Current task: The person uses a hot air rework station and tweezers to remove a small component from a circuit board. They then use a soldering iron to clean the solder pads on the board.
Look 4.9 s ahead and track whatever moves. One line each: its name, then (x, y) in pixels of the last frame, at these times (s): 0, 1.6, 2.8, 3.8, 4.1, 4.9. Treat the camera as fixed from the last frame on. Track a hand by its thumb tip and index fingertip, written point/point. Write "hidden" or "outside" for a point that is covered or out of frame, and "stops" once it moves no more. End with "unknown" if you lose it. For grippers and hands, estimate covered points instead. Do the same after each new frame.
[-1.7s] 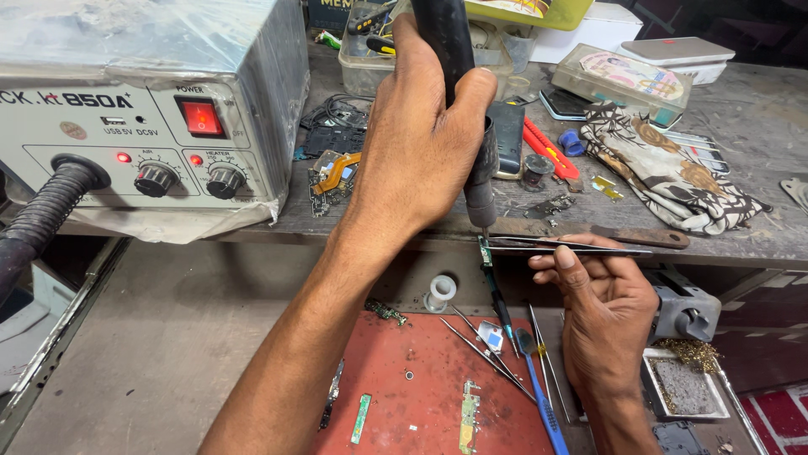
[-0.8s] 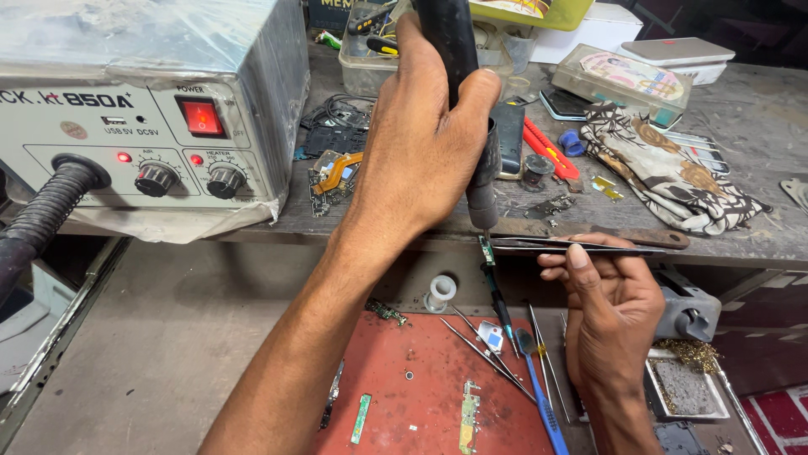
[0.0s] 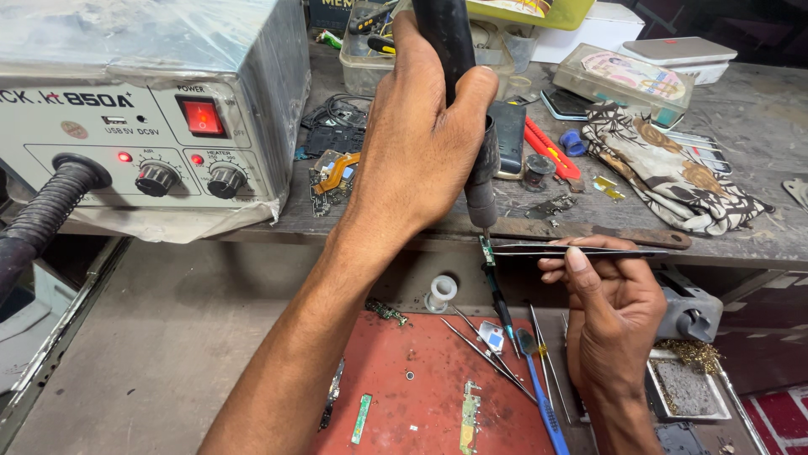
left hand: (480, 69)/(442, 47) (484, 71)/(437, 22) (484, 72)/(436, 18) (485, 71)/(436, 15) (496, 76)/(456, 31) (474, 66)/(427, 6)

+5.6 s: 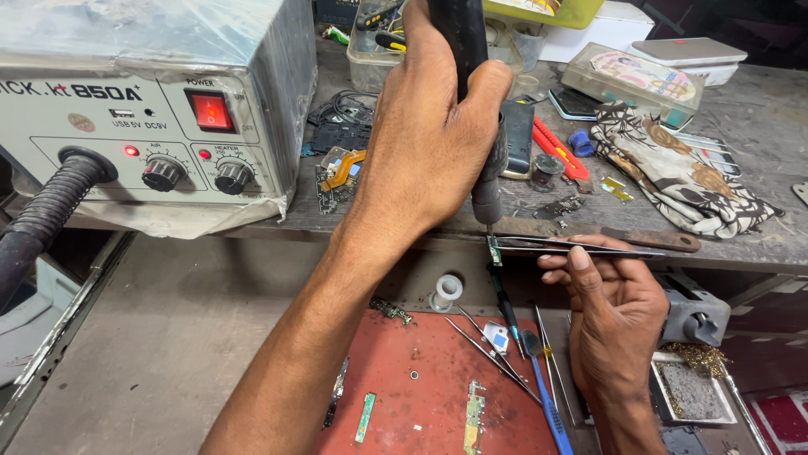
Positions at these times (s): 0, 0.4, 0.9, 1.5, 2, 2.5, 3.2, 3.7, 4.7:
long black metal tweezers: (579, 248) (581, 247) (588, 248) (592, 247) (590, 247) (591, 247) (659, 242) (682, 247) (606, 252)
right hand: (579, 254)/(577, 239) (580, 255)/(579, 239) (586, 253)/(585, 237) (590, 252)/(592, 236) (589, 253)/(590, 237) (591, 253)/(591, 235) (656, 240)/(656, 236) (674, 246)/(677, 239) (604, 254)/(608, 245)

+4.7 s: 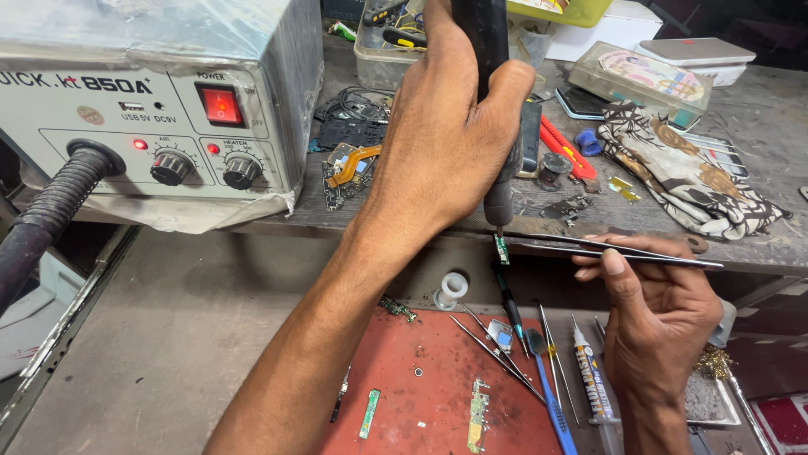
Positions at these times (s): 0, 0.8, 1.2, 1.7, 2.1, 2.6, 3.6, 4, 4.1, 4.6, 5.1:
left hand: (513, 68)/outside (532, 68)/(475, 11) (531, 77)/(476, 4) (525, 68)/(475, 15) (515, 64)/(463, 19) (514, 65)/(461, 18) (512, 64)/(466, 38) (515, 65)/(465, 33) (515, 64)/(467, 31) (519, 70)/(474, 26) (521, 73)/(475, 26)
right hand: (612, 254)/(616, 245) (605, 265)/(603, 254) (602, 266)/(602, 253) (602, 264)/(601, 249) (602, 266)/(601, 252) (604, 265)/(603, 253) (612, 262)/(612, 246) (630, 252)/(619, 241) (625, 254)/(619, 239) (622, 254)/(618, 240) (612, 257)/(610, 239)

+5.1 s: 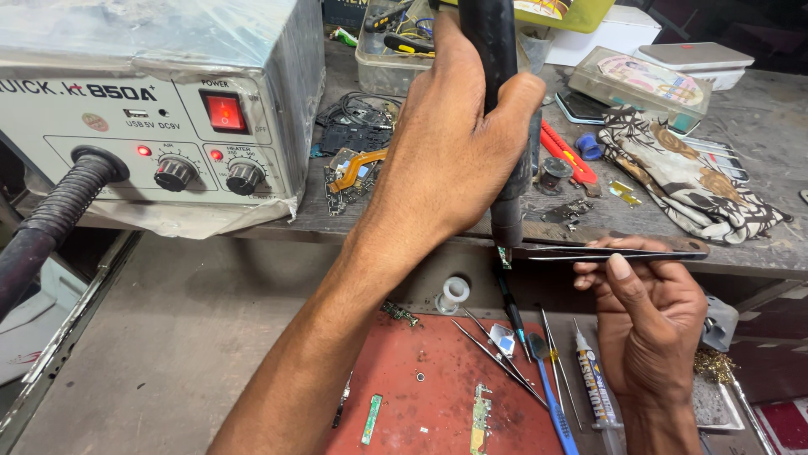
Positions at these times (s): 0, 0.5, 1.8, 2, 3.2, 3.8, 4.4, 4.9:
long black metal tweezers: (612, 254) (612, 255) (602, 261) stops
left hand: (526, 77)/(480, 29) (527, 80)/(478, 28) (526, 78)/(482, 37) (521, 78)/(480, 47) (524, 75)/(477, 35) (521, 78)/(477, 39) (519, 77)/(476, 44) (518, 73)/(472, 51)
right hand: (616, 261)/(615, 243) (617, 264)/(616, 243) (601, 270)/(599, 252) (597, 271)/(596, 253) (595, 272)/(595, 252) (592, 270)/(592, 252) (599, 270)/(598, 252) (597, 275)/(596, 256)

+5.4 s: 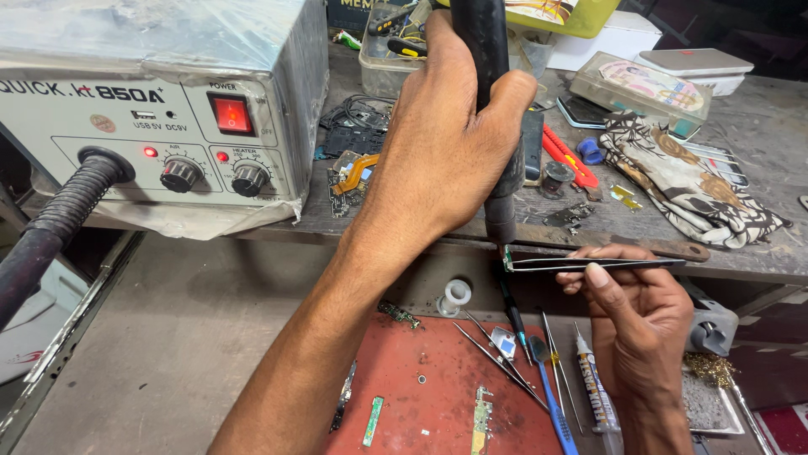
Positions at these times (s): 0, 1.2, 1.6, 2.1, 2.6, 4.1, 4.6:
black hot air gun handpiece: (490, 105) (490, 102) (489, 99) (490, 99) (476, 93) (424, 75) (425, 74)
long black metal tweezers: (597, 264) (595, 271) (634, 258) (685, 266) (689, 265) (607, 273) (590, 289)
left hand: (514, 75)/(472, 49) (518, 71)/(473, 44) (519, 64)/(475, 33) (516, 69)/(471, 31) (502, 55)/(459, 22) (448, 30)/(414, 7) (450, 30)/(416, 14)
right hand: (597, 272)/(596, 254) (601, 280)/(597, 264) (642, 263)/(644, 252) (667, 263)/(676, 260) (672, 260)/(681, 258) (596, 280)/(603, 264) (571, 295)/(582, 281)

